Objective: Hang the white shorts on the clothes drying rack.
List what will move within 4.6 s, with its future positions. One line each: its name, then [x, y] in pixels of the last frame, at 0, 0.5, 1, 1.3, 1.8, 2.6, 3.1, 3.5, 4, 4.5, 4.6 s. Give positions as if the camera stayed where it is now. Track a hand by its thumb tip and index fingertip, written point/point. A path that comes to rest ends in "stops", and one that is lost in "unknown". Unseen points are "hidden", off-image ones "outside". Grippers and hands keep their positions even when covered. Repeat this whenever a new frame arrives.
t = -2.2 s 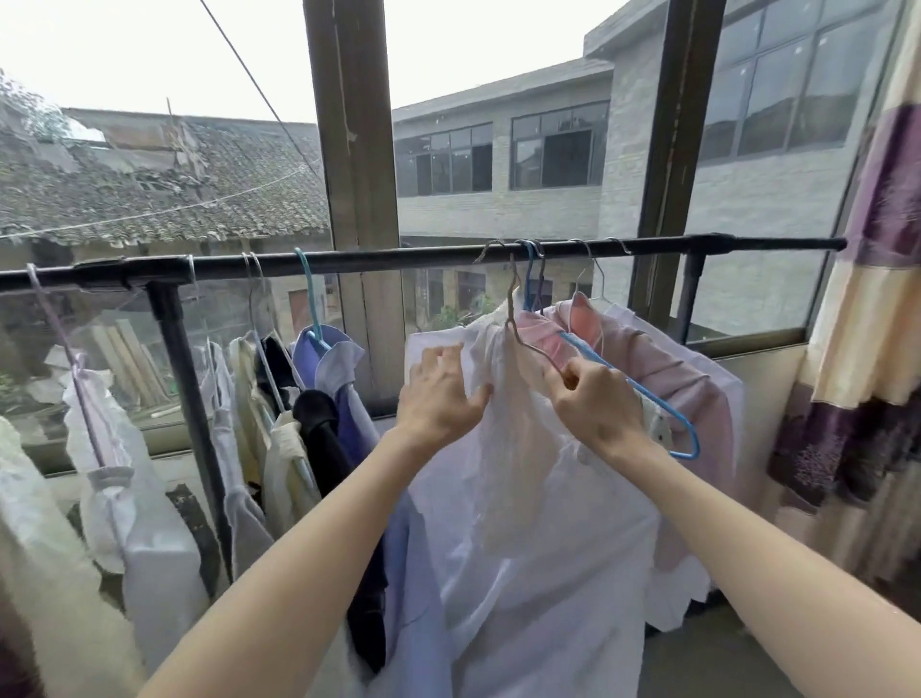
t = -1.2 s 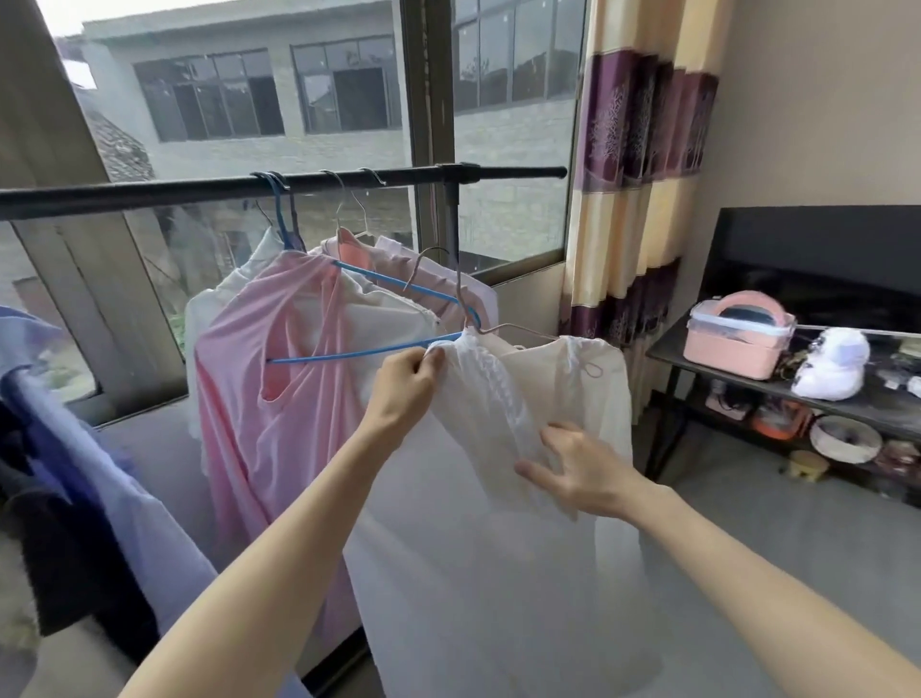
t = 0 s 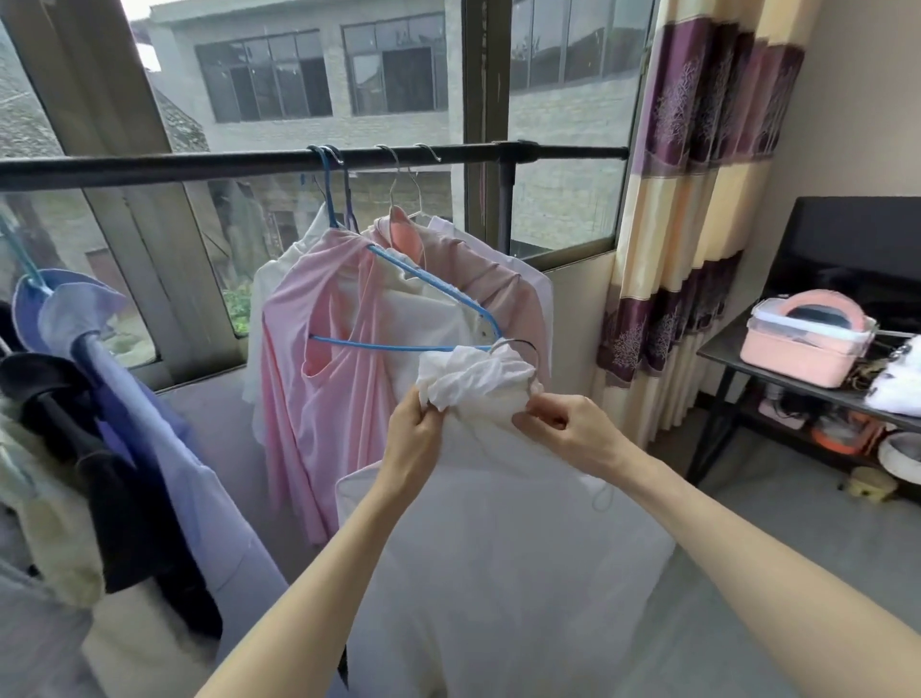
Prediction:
white sheer garment: [497, 540] [525, 582] [550, 581] [563, 589] [590, 635] [580, 638] [594, 642] [586, 609] [554, 613] [537, 614] [524, 623]
thin pink wire hanger: [515, 377] [572, 381] [585, 464] [586, 487] [640, 456] [658, 468] [681, 476] [674, 473] [616, 499] [580, 468] [564, 458]
left hand: [437, 399]/[453, 396] [532, 440]/[531, 443] [491, 435]/[491, 457] [445, 442]/[454, 443] [518, 498]/[492, 498] [470, 478]/[473, 477] [445, 466]/[434, 459] [502, 466]/[493, 460] [523, 495]/[508, 508] [487, 481]/[498, 482] [475, 477]/[479, 488]
right hand: [511, 416]/[525, 435] [584, 434]/[585, 451] [571, 468]/[605, 500] [568, 484]/[610, 519] [622, 437]/[646, 480] [639, 448]/[648, 496] [672, 457]/[671, 498] [668, 451]/[664, 494] [624, 492]/[633, 520] [636, 448]/[633, 470] [617, 480]/[607, 514]

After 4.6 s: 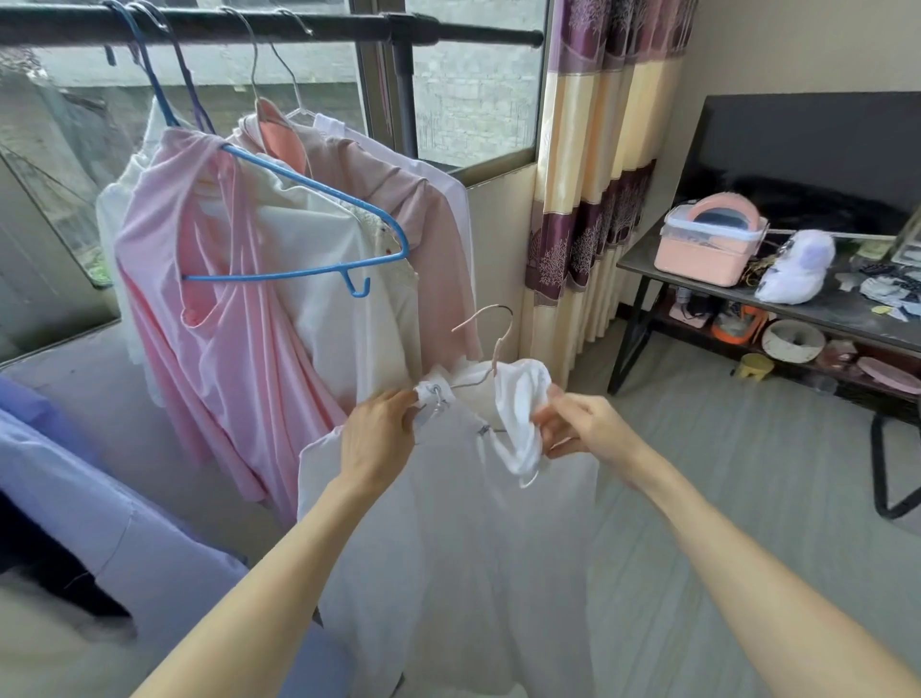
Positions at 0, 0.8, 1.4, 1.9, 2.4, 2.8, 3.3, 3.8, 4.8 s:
white sheer garment: [460, 540] [464, 515] [467, 542] [468, 533] [451, 499] [455, 470] [471, 463] [481, 518] [500, 499]
thin pink wire hanger: [489, 377] [487, 404] [458, 391] [451, 377] [455, 342] [433, 325] [424, 323] [514, 362] [616, 351]
left hand: [400, 409]/[406, 419] [400, 427]/[391, 448] [384, 418]/[363, 437] [376, 413]/[367, 443] [370, 387]/[380, 398] [355, 368]/[356, 393] [360, 366]/[355, 389] [423, 388]/[425, 391] [345, 395]/[356, 394]
right hand: [542, 391]/[534, 426] [527, 386]/[526, 400] [566, 422]/[564, 455] [589, 392]/[592, 407] [547, 438]/[551, 446] [604, 389]/[610, 355] [637, 353]/[626, 348] [491, 337]/[492, 357] [621, 324]/[607, 355]

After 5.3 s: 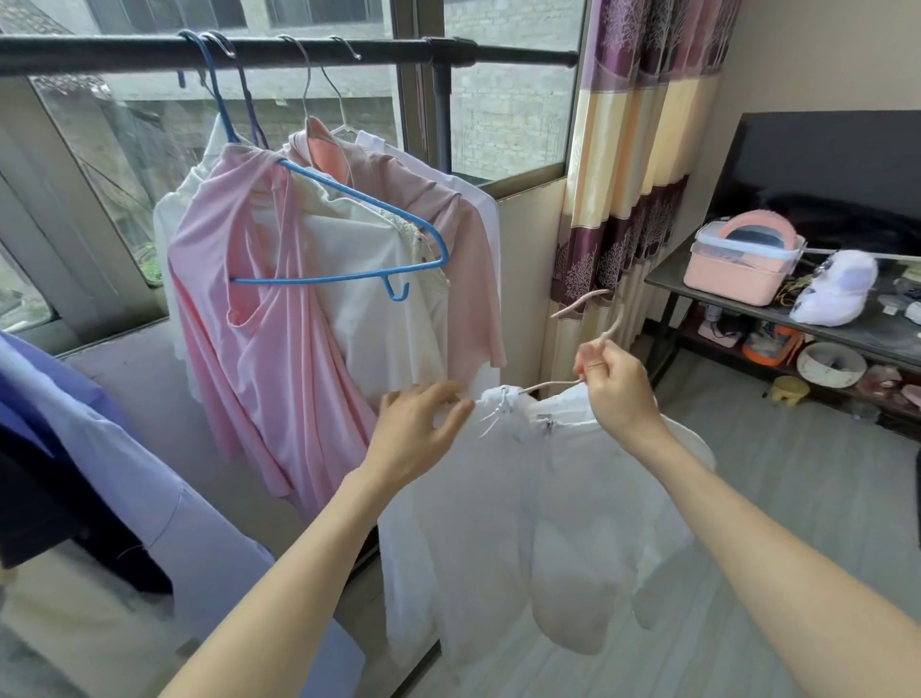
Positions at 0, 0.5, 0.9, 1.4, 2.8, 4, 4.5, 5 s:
white sheer garment: [532, 518] [528, 550] [533, 550] [584, 520] [540, 521] [508, 480] [488, 473] [478, 472]
thin pink wire hanger: [590, 373] [588, 393] [602, 391] [636, 422] [592, 378] [521, 329] [504, 311] [482, 311]
left hand: [473, 399]/[466, 389] [458, 430]/[483, 408] [492, 471]/[478, 469] [491, 463]/[485, 457] [549, 462]/[520, 472] [408, 362]/[414, 357] [403, 353]/[407, 346] [387, 358]/[393, 355]
right hand: [583, 341]/[577, 371] [572, 372]/[568, 388] [591, 363]/[575, 372] [630, 391]/[619, 405] [587, 339]/[597, 352] [638, 334]/[622, 338] [658, 400]/[665, 378] [648, 362]/[648, 327]

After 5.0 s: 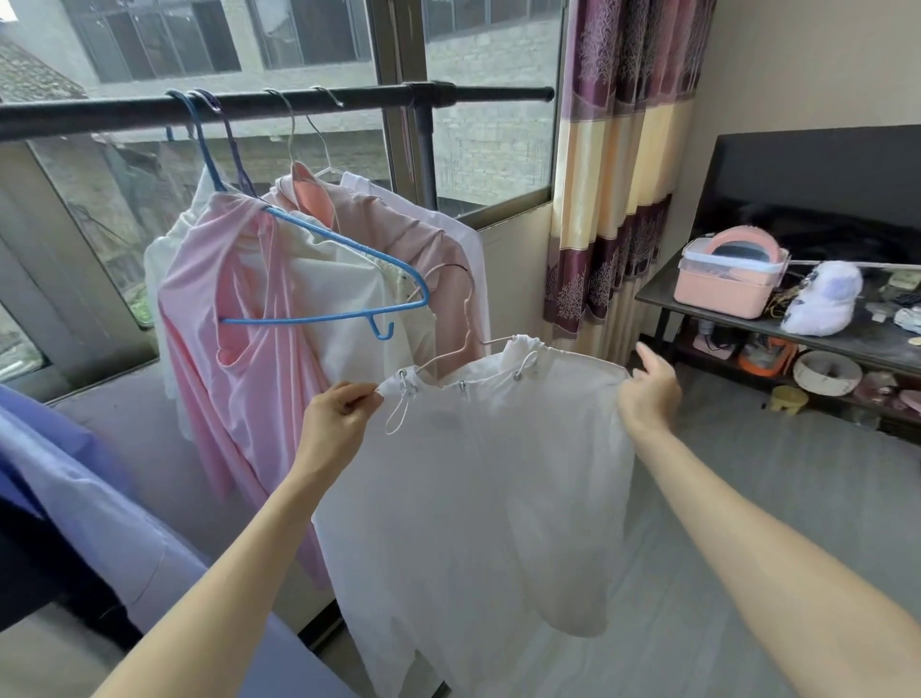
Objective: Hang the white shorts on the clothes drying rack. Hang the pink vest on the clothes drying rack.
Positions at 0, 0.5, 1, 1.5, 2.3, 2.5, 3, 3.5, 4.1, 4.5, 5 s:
white sheer garment: [475, 504] [494, 527] [496, 535] [469, 566] [139, 401] [106, 448] [120, 464] stops
thin pink wire hanger: [469, 344] [527, 379] [558, 361] [428, 410] [8, 162] outside outside outside outside outside hidden
pink sleeveless vest: [237, 360] [237, 360] [237, 360] [237, 360] [237, 360] [237, 360] [237, 360] [207, 359] [335, 437] [480, 454] [610, 438]
blue plastic hanger: [288, 263] [288, 263] [288, 263] [288, 263] [288, 263] [288, 263] [288, 263] [267, 212] [445, 278] [510, 284] [577, 242]
left hand: [377, 393]/[384, 390] [424, 419]/[421, 408] [337, 448]/[343, 461] [306, 402]/[303, 396] outside outside outside [95, 271]/[90, 241] [344, 279]/[337, 297] [459, 313]/[473, 330] [550, 367]/[535, 329]
right hand: [639, 385]/[637, 350] [518, 359]/[519, 376] [554, 336]/[548, 357] [425, 394]/[427, 409] outside outside [79, 168]/[80, 162] [216, 138]/[234, 142] [382, 216]/[390, 238] [492, 239]/[484, 251] [597, 204]/[583, 211]

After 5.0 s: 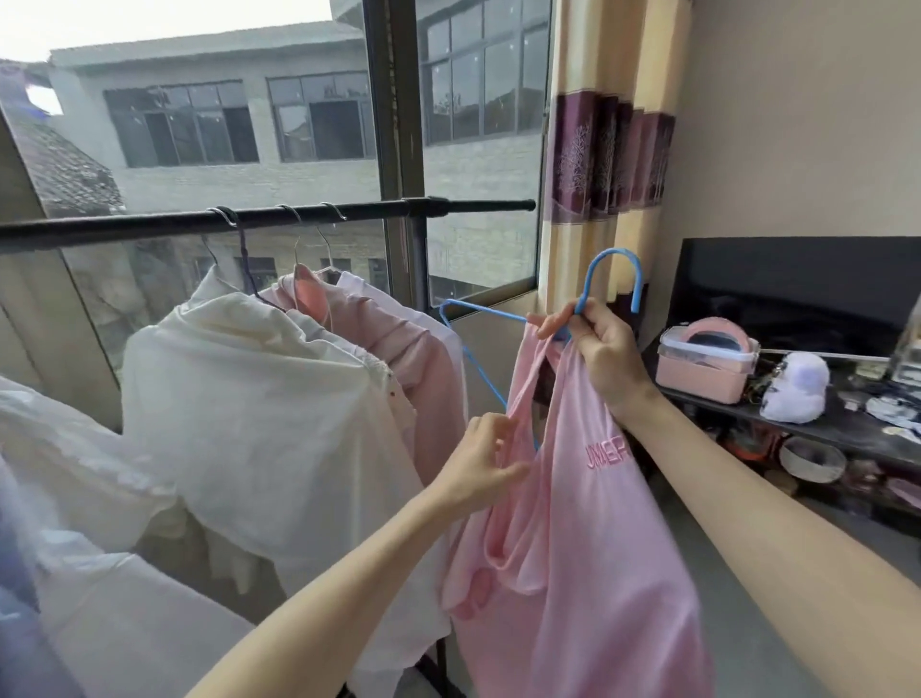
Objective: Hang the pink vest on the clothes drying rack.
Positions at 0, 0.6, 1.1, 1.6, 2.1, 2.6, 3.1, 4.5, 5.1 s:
pink sleeveless vest: [590, 540] [574, 538] [496, 558] [537, 544] [543, 570] [516, 572] [509, 571] [521, 591] [497, 606]
blue plastic hanger: [554, 345] [627, 321] [665, 402] [657, 411] [642, 406] [636, 410] [615, 419] [580, 441] [563, 446]
left hand: [531, 462]/[517, 423] [500, 437]/[498, 455] [420, 459]/[427, 452] [431, 430]/[437, 437] [463, 422]/[459, 429] [441, 417]/[426, 428] [440, 424]/[430, 432] [466, 441]/[463, 438] [489, 449]/[478, 467]
right hand: [570, 315]/[557, 323] [630, 319]/[613, 323] [632, 338]/[627, 347] [680, 351]/[665, 358] [654, 346]/[641, 358] [654, 363]/[639, 369] [631, 368]/[617, 378] [590, 382]/[580, 398] [572, 390]/[560, 396]

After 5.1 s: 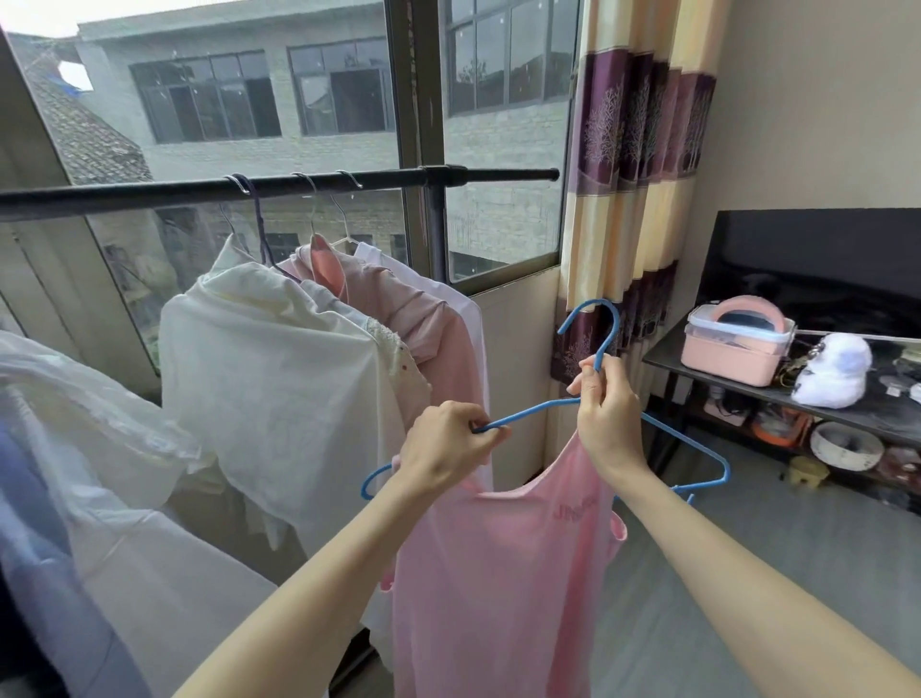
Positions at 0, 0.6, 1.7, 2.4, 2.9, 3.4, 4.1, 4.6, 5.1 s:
pink sleeveless vest: [504, 576] [466, 571] [483, 576] [470, 580] [454, 569] [493, 549] [485, 543] [445, 555] [368, 559]
blue plastic hanger: [576, 422] [501, 410] [517, 430] [470, 411] [471, 393] [533, 371] [498, 368] [453, 367] [290, 400]
left hand: [500, 422]/[488, 440] [455, 402]/[421, 430] [383, 425]/[388, 422] [356, 419]/[360, 419] [311, 421]/[287, 418] [341, 462]/[339, 473] [352, 380]/[346, 392] [312, 384]/[322, 383] [204, 375]/[190, 346]
right hand: [587, 364]/[574, 370] [578, 378]/[559, 372] [546, 402]/[542, 403] [571, 384]/[553, 372] [530, 374]/[529, 386] [593, 356]/[583, 365] [555, 340]/[550, 339] [564, 358]/[556, 364] [303, 382]/[295, 406]

